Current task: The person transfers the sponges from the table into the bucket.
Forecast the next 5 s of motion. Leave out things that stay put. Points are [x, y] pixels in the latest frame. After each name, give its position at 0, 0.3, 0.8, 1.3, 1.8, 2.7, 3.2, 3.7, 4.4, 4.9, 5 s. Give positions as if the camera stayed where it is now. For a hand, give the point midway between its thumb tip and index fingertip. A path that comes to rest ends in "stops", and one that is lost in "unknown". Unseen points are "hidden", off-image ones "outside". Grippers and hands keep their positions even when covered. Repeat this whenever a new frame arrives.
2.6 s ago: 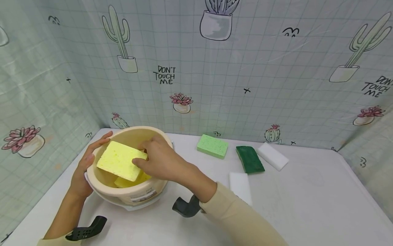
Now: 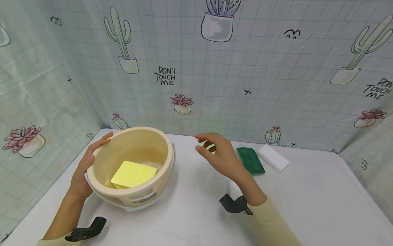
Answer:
light green sponge: [211, 146] [211, 146] [211, 146] [214, 146] [214, 147] [214, 147] [215, 147] [209, 141] [203, 130] [185, 130] [181, 130]
right hand: [194, 143] [203, 145] [211, 144] [219, 147] [222, 149] [223, 152] [223, 150] [219, 145] [214, 136] [199, 134] [195, 134]

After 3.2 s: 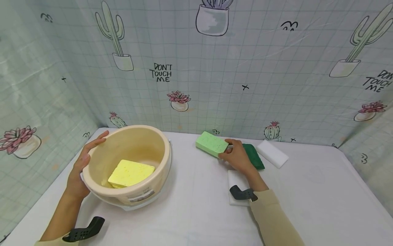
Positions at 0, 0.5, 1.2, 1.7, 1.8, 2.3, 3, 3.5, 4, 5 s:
light green sponge: [212, 144] [206, 138] [199, 127] [180, 126] [176, 126] [148, 138] [125, 153] [118, 156] [118, 158] [119, 161]
right hand: [221, 147] [217, 142] [211, 133] [195, 131] [191, 131] [165, 140] [141, 150] [133, 156] [129, 150] [131, 146]

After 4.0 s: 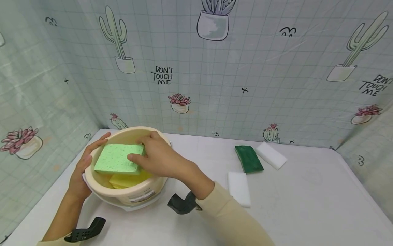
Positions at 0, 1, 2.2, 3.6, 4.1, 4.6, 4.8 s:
light green sponge: [120, 159] [120, 162] [130, 171] stops
white sponge: [239, 189] [239, 189] [239, 189] [239, 189] [238, 191] [234, 195] [232, 197]
right hand: [131, 151] [132, 147] [167, 150] [235, 176] [242, 180] [242, 187] [238, 189]

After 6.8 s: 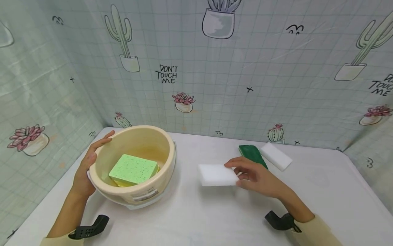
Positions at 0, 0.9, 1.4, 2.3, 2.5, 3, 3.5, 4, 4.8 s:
white sponge: [218, 175] [190, 151] [161, 138] [135, 133] [134, 133] [154, 152] stops
right hand: [231, 175] [206, 155] [178, 141] [151, 136] [151, 136] [154, 136] [168, 136] [203, 136] [240, 145]

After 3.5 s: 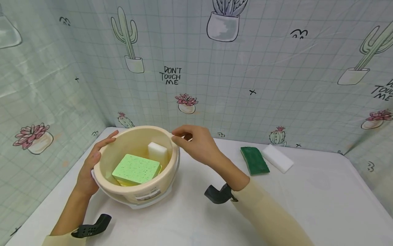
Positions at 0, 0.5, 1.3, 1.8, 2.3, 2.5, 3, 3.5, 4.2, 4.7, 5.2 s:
white sponge: [278, 158] [278, 158] [278, 158] [278, 158] [278, 158] [278, 158] [280, 159] [280, 159] [281, 157] [278, 151] [269, 142]
right hand: [171, 137] [206, 137] [242, 147] [269, 153] [289, 157] [292, 158] [290, 163] [288, 165] [290, 163] [288, 156] [280, 149]

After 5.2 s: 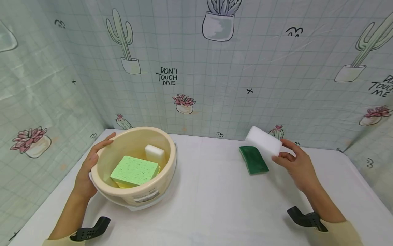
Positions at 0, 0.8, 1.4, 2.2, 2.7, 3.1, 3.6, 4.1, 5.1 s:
white sponge: [263, 141] [234, 132] [208, 127] [166, 130] [149, 137] [146, 141] [149, 142] [146, 139] [140, 142]
right hand: [278, 147] [247, 137] [224, 132] [183, 131] [165, 133] [156, 135] [155, 139] [152, 139] [144, 137]

